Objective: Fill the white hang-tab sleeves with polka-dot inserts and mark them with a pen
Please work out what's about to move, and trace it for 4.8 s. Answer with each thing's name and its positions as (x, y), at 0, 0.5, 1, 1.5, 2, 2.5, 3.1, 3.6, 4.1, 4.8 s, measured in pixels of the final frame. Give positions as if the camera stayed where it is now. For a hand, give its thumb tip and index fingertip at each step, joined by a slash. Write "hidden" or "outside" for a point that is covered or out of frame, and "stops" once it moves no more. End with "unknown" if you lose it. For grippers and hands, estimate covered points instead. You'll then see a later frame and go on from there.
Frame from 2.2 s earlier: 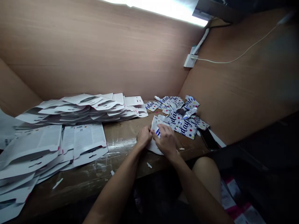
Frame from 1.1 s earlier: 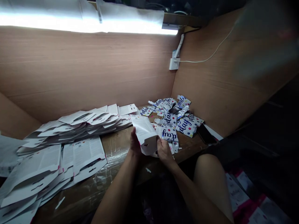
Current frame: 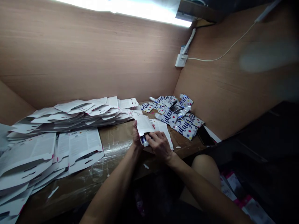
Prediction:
white hang-tab sleeve: (144, 128) (142, 109) (64, 104) stops
white hang-tab sleeve: hidden hidden (156, 126) (153, 130) (147, 132) (149, 132) (149, 131) (148, 130) (148, 131) (145, 129)
polka-dot insert: (186, 128) (186, 128) (186, 128) (186, 128) (186, 128) (186, 128) (186, 128) (186, 128) (186, 125) (153, 141)
right hand: (150, 143)/(145, 137) (142, 121)/(141, 124) (145, 129)/(145, 129) (165, 142)/(164, 139) (161, 139)/(161, 144) (163, 141)/(162, 142) (150, 149)/(153, 139) (184, 127)/(189, 126) (189, 127)/(190, 128) (158, 146)/(150, 139)

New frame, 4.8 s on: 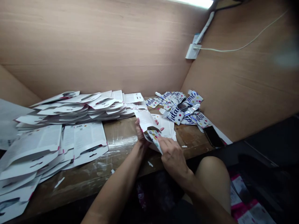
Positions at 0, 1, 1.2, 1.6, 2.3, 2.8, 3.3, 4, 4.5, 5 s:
white hang-tab sleeve: (147, 125) (89, 96) (89, 96) (89, 96) (89, 96) (89, 96) (89, 96) (89, 96) (89, 96) hidden
white hang-tab sleeve: hidden hidden (141, 126) (145, 127) (147, 126) (143, 124) (138, 123) (141, 124) (144, 112) (95, 94)
polka-dot insert: (175, 114) (175, 114) (175, 114) (175, 114) (175, 114) (172, 112) (148, 137) (144, 136) hidden hidden
right hand: (161, 144)/(153, 136) (142, 127)/(142, 128) (158, 130)/(159, 132) (154, 136)/(156, 129) (161, 131)/(159, 129) (172, 112)/(178, 110) (152, 148)/(147, 144) (149, 144)/(142, 133) (139, 125)/(138, 124) (136, 122)/(136, 119)

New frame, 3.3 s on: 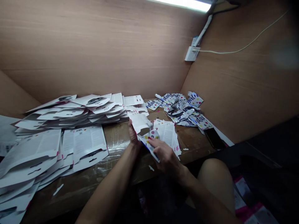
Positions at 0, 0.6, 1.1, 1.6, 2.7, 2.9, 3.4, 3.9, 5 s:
white hang-tab sleeve: (141, 126) (143, 127) (146, 115) (98, 98) stops
polka-dot insert: hidden hidden hidden hidden (185, 119) (185, 119) (185, 115) (189, 126) (169, 130)
left hand: (131, 118)/(147, 118) (132, 120)/(147, 119) (137, 121)/(149, 120) (154, 132)/(152, 135) (139, 121)/(153, 118) (138, 120)/(148, 117) (136, 119)/(145, 116) (137, 118)/(148, 116) (137, 119)/(151, 119)
right hand: (155, 153)/(150, 149) (152, 148)/(145, 137) (142, 128)/(141, 127) (139, 126)/(139, 123) (159, 132)/(159, 143) (156, 127)/(155, 138) (181, 118)/(178, 117) (185, 126)/(185, 122) (167, 135)/(170, 135)

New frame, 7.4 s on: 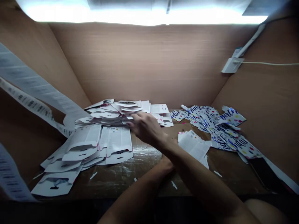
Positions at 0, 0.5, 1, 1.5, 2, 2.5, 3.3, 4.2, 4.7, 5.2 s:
white hang-tab sleeve: (192, 147) (192, 138) (183, 143) (182, 143) (178, 139) (178, 139) (176, 138) (164, 105) (161, 113) (167, 115)
polka-dot insert: hidden hidden (252, 144) (252, 144) (252, 144) (230, 146) (189, 150) hidden hidden hidden
right hand: (131, 121)/(134, 119) (198, 153)/(197, 147) (191, 161)/(189, 157) (191, 158)/(188, 156) (216, 139)/(216, 144) unknown

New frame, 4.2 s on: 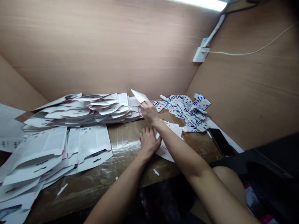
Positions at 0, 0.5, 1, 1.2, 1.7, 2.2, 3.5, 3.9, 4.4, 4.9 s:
white hang-tab sleeve: (141, 98) (140, 106) (147, 108) (149, 108) (159, 106) stops
white hang-tab sleeve: hidden (168, 142) (168, 142) (167, 141) (157, 123) (163, 135) (158, 131) (153, 130) (151, 130) (145, 126)
polka-dot insert: hidden hidden hidden hidden (186, 117) (189, 122) (189, 122) (197, 120) (160, 143) (154, 139)
left hand: (162, 134)/(157, 130) (161, 135)/(160, 135) (157, 133)/(157, 134) (158, 133)/(157, 135) (149, 123)/(147, 127) (150, 124)/(164, 125) (148, 122)/(158, 119) (143, 121)/(153, 119) (140, 122)/(154, 119) (135, 121)/(150, 118)
right hand: (141, 109)/(141, 109) (145, 106)/(146, 112) unknown

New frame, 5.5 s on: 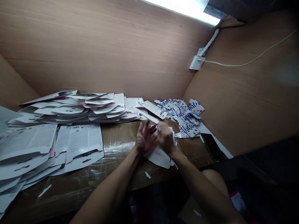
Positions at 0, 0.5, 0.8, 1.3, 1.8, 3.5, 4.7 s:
white hang-tab sleeve: (154, 110) (158, 103) (151, 107) (149, 110) (146, 109) (148, 107) (148, 107)
white hang-tab sleeve: (149, 116) (151, 106) (150, 111) hidden hidden hidden hidden
white hang-tab sleeve: (159, 151) (159, 151) (159, 151) (161, 149) (160, 149) (154, 132) (152, 132)
left hand: (142, 123)/(150, 122) (154, 128)/(154, 127) (153, 127)/(153, 128) (152, 128)/(152, 130) (151, 129)/(151, 131) unknown
right hand: (157, 129)/(152, 125) (162, 114)/(160, 113) (149, 117)/(148, 117) (142, 106)/(139, 103) (140, 115)/(145, 113) (161, 142)/(158, 140) (193, 132)/(193, 128)

